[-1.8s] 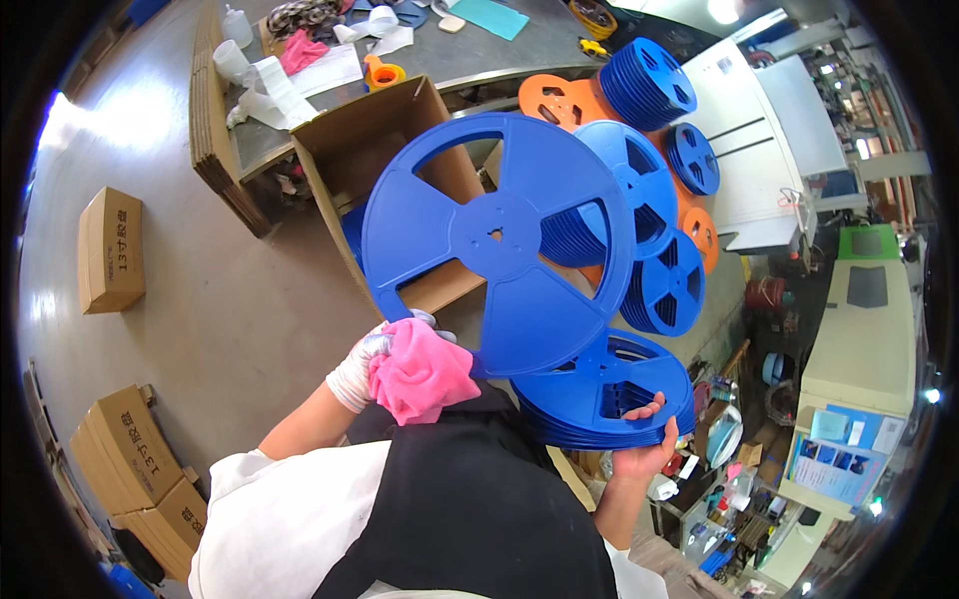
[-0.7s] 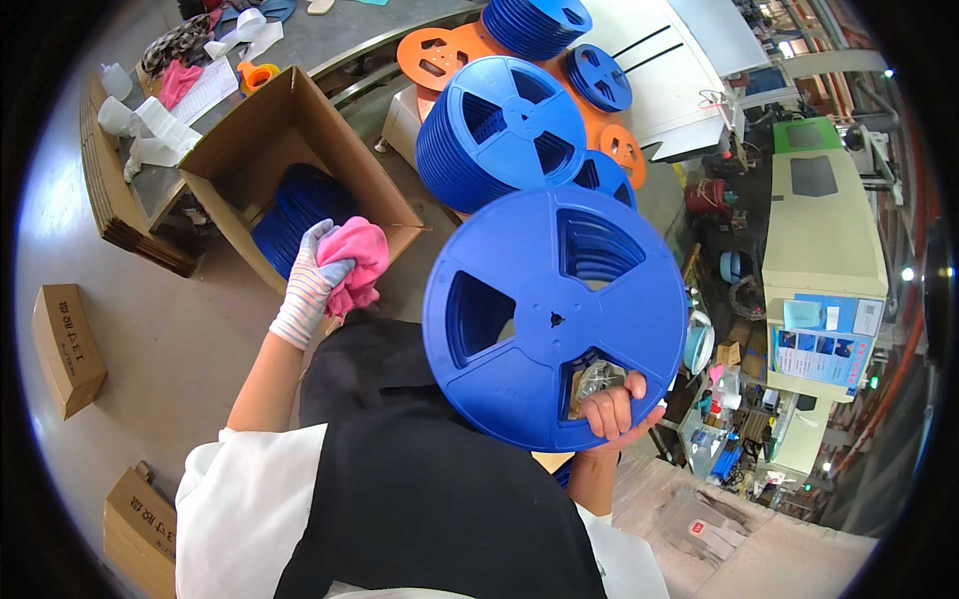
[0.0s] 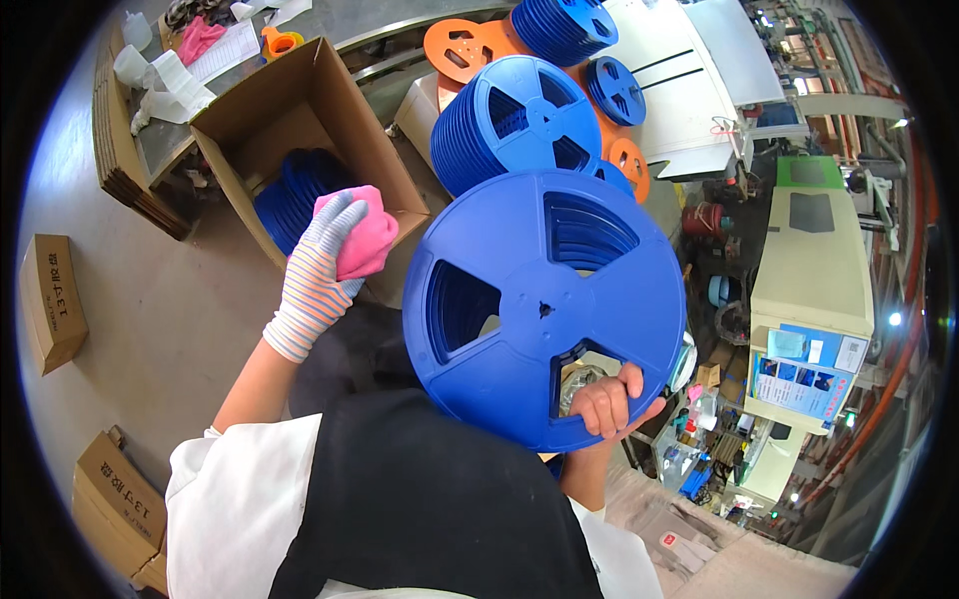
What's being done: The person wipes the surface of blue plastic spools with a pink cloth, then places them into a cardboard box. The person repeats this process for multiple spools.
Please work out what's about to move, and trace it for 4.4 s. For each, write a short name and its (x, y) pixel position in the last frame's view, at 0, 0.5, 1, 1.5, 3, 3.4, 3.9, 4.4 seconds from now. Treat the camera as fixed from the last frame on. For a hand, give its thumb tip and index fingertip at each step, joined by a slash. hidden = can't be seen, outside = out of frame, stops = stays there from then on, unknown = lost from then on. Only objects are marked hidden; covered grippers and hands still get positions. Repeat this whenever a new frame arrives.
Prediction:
pink cloth: (364, 234) (373, 257) (357, 255) (399, 338) (341, 233) (351, 220) (359, 231) (464, 311)
stack of blue plastic spools: (544, 314) (548, 308) (547, 305) (554, 326) (533, 319) (566, 318) (539, 312) (505, 325)
blue plastic spool: (544, 310) (551, 285) (552, 295) (509, 275) (321, 162) hidden hidden hidden
blue plastic spool: hidden hidden hidden (550, 318) (523, 308) (569, 314) (542, 301) (504, 315)
left hand: (361, 260)/(365, 208) (399, 299)/(442, 294) (389, 311)/(423, 308) (391, 339)/(403, 302) (336, 213)/(318, 198) (348, 231)/(329, 184) (360, 257)/(347, 197) (458, 375)/(501, 366)
right hand: (666, 400)/(638, 393) (671, 365)/(646, 356) (665, 382)/(641, 365) (651, 343)/(612, 309) (610, 355)/(583, 346) (658, 403)/(635, 390) (650, 383)/(625, 372) (623, 356)/(587, 350)

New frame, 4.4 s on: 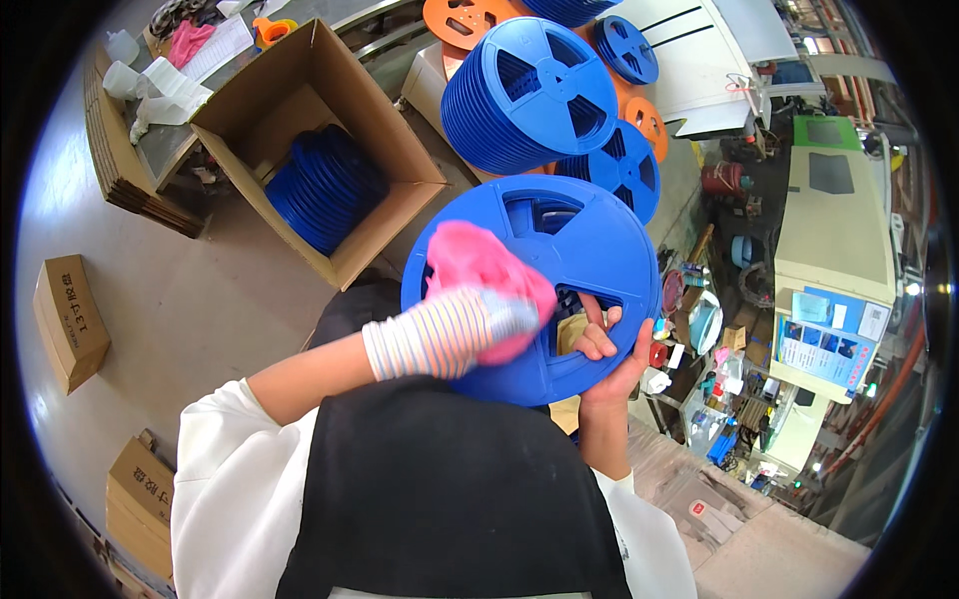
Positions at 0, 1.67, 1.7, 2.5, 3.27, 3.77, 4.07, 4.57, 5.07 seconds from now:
pink cloth: (489, 280) (365, 253) (364, 250) (366, 339) (347, 262) (376, 214) (379, 206) (480, 242) (420, 204)
stack of blue plastic spools: (532, 292) (554, 281) (553, 279) (558, 279) (561, 283) (581, 276) (574, 278) (544, 286) (536, 288)
blue plastic spool: (530, 282) (554, 274) (551, 272) (391, 163) (316, 169) hidden hidden hidden hidden
blue plastic spool: hidden hidden hidden (550, 265) (554, 272) (585, 270) (576, 272) (539, 278) (528, 285)
left hand: (486, 347)/(531, 336) (406, 292)/(442, 282) (404, 294)/(435, 283) (318, 320)/(346, 282) (329, 243)/(323, 217) (371, 228)/(354, 164) (379, 216)/(370, 168) (517, 298)/(550, 281) (481, 231)/(489, 213)
right hand: (654, 320)/(618, 315) (682, 342)/(649, 338) (682, 342)/(648, 336) (656, 306)/(619, 300) (654, 316)/(619, 310) (685, 360)/(653, 358) (688, 359)/(656, 363) (669, 356)/(625, 366) (665, 366)/(621, 377)

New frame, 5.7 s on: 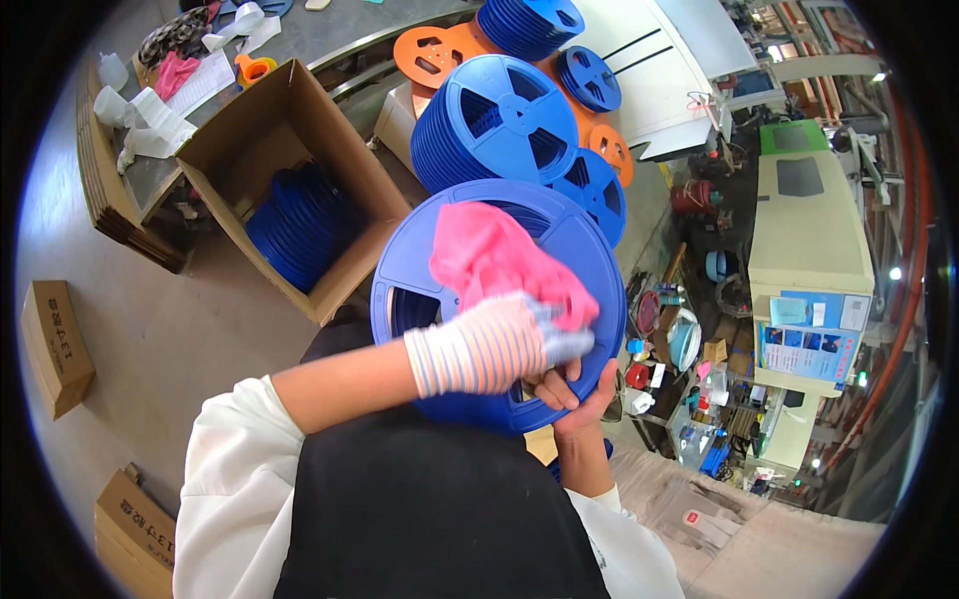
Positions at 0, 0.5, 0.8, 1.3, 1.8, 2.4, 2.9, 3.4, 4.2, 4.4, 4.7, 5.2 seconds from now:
pink cloth: (502, 262) (330, 226) (329, 268) (339, 277) (365, 365) (344, 372) (324, 301) (339, 309) (371, 213) (444, 259) (424, 253) (409, 270)
stack of blue plastic spools: (499, 307) (522, 306) (530, 297) (514, 308) (545, 315) (532, 306) (540, 317) (542, 319) (522, 296) (509, 303) stops
blue plastic spool: (498, 301) (528, 299) (533, 289) (499, 279) (361, 195) (305, 207) (276, 212) (266, 178) stops
blue plastic spool: hidden hidden hidden hidden (540, 305) (526, 296) (535, 309) (535, 311) (519, 291) (504, 298) stops
left hand: (529, 340)/(580, 320) (339, 258)/(347, 212) (342, 308)/(390, 270) (371, 316)/(400, 296) (330, 347)/(359, 311) (303, 353)/(327, 319) (299, 268)/(302, 253) (322, 292)/(316, 268) (389, 229)/(384, 194) (500, 319)/(543, 288) (471, 303)/(511, 257) (417, 305)/(461, 270)
right hand: (621, 363)/(576, 377) (645, 370)/(607, 380) (653, 359)/(621, 368) (656, 330)/(612, 317) (635, 329)/(597, 322) (628, 322)/(591, 317) (634, 343)/(601, 336) (628, 358)/(594, 347) (657, 376)/(611, 387) (638, 376)/(586, 388) (635, 379)/(585, 393) (633, 368)/(589, 385)

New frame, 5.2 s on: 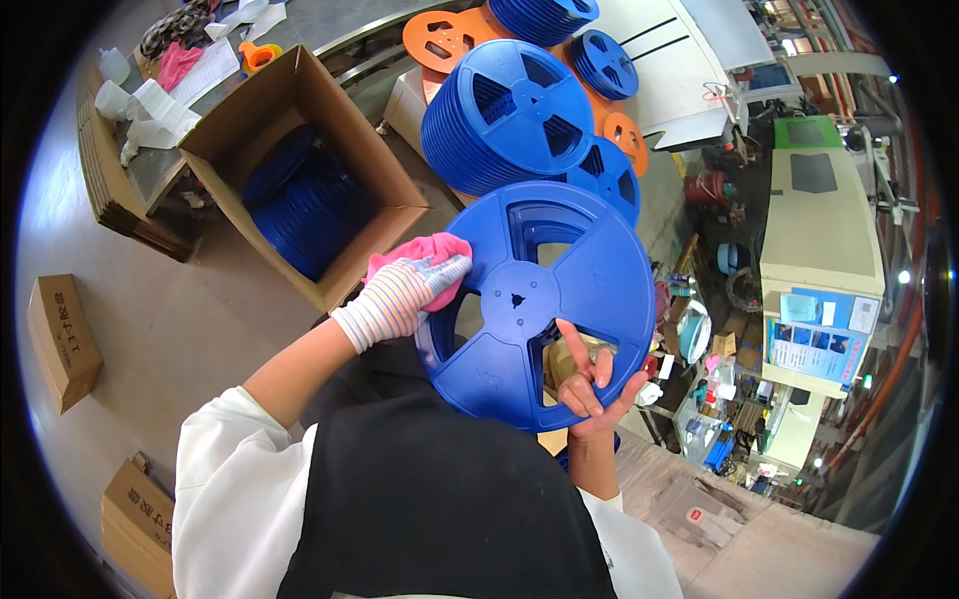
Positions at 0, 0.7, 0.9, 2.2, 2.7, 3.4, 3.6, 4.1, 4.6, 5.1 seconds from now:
pink cloth: (421, 262) (481, 287) (475, 339) (377, 270) (391, 351) (362, 353) (363, 352) (342, 292) (366, 259) (359, 238)
stack of blue plastic spools: (523, 304) (520, 300) (517, 301) (565, 289) (580, 304) (544, 304) (546, 310) (553, 316) (553, 306) (547, 285)
blue plastic spool: (517, 301) (515, 293) (513, 295) (572, 268) (477, 234) (381, 205) (381, 207) (309, 208) hidden hidden
blue plastic spool: hidden hidden hidden hidden (578, 296) (536, 297) (538, 302) (544, 310) (545, 302) (547, 282)
left hand: (429, 298)/(475, 263) (503, 388)/(548, 379) (488, 422)/(532, 423) (393, 309)/(445, 285) (390, 343)/(401, 313) (325, 337)/(345, 305) (328, 335)/(343, 305) (325, 269)/(318, 254) (358, 237)/(353, 222) (353, 258)/(344, 210)
right hand: (648, 370)/(603, 385) (646, 354)/(605, 368) (639, 350)/(604, 366) (681, 354)/(650, 361) (654, 304)/(613, 291) (613, 308)/(579, 311) (608, 311)/(575, 313) (602, 336)/(573, 336) (616, 345)/(583, 340) (658, 344)/(626, 348)

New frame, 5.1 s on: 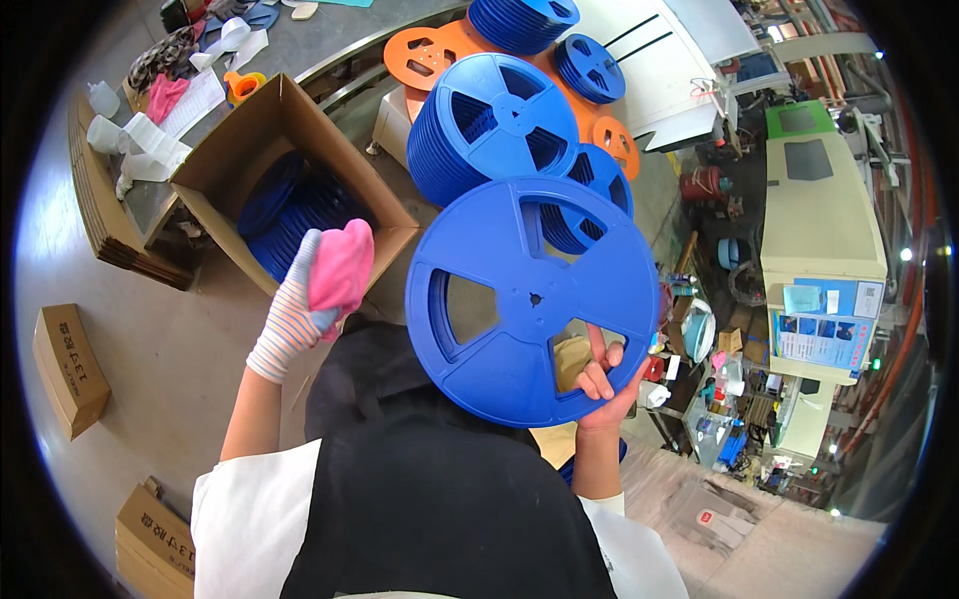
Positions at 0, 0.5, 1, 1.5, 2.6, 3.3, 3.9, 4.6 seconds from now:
pink cloth: (343, 270) (380, 377) (457, 264) (444, 277) (449, 319) (298, 283) (347, 286) (368, 371)
stack of blue plastic spools: (535, 302) (523, 306) (476, 321) (472, 326) (477, 345) (510, 298) (509, 293) (565, 315)
blue plastic spool: (535, 299) (523, 301) (476, 315) (471, 319) (477, 337) (510, 294) (509, 288) (410, 235)
left hand: (338, 289)/(327, 242) (377, 406)/(379, 372) (459, 347)/(483, 310) (417, 339)/(445, 311) (430, 382)/(457, 366) (309, 307)/(293, 273) (364, 325)/(404, 307) (326, 346)/(343, 323)
right hand: (652, 355)/(618, 362) (641, 355)/(609, 364) (606, 346)/(567, 363) (596, 346)/(560, 370) (580, 342)/(551, 356) (631, 342)/(601, 357) (641, 326)/(610, 343) (644, 315)/(604, 308)

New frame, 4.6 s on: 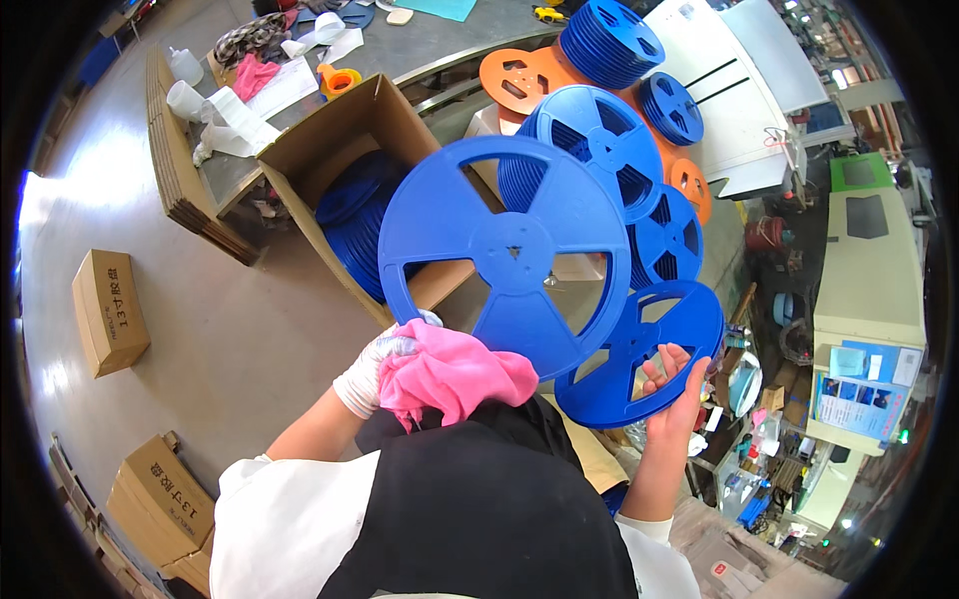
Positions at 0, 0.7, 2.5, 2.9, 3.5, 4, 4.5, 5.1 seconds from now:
pink cloth: (450, 374) (427, 388) (543, 282) (388, 285) (409, 354) (370, 369) (394, 270) (436, 258)
stack of blue plastic spools: (637, 349) (605, 329) (549, 333) (567, 324) (566, 309) (587, 328) (599, 344) (613, 346)
blue plastic spool: (512, 252) (480, 255) hidden hidden hidden hidden hidden hidden
blue plastic spool: (634, 343) (601, 323) (548, 327) (568, 317) (568, 302) (456, 277) (399, 207) hidden
left hand: (414, 343)/(431, 325) (381, 363)/(405, 341) (539, 355)/(576, 332) (391, 317)/(405, 265) (415, 345)/(439, 310) (363, 341)/(376, 338) (385, 240)/(380, 240) (439, 250)/(406, 230)
right hand: (709, 358)/(673, 348) (675, 344)/(638, 328) (659, 364)/(621, 386) (683, 370)/(648, 378) (690, 358)/(650, 356) (654, 344)/(625, 334) (639, 375)/(617, 364) (663, 371)/(631, 357)

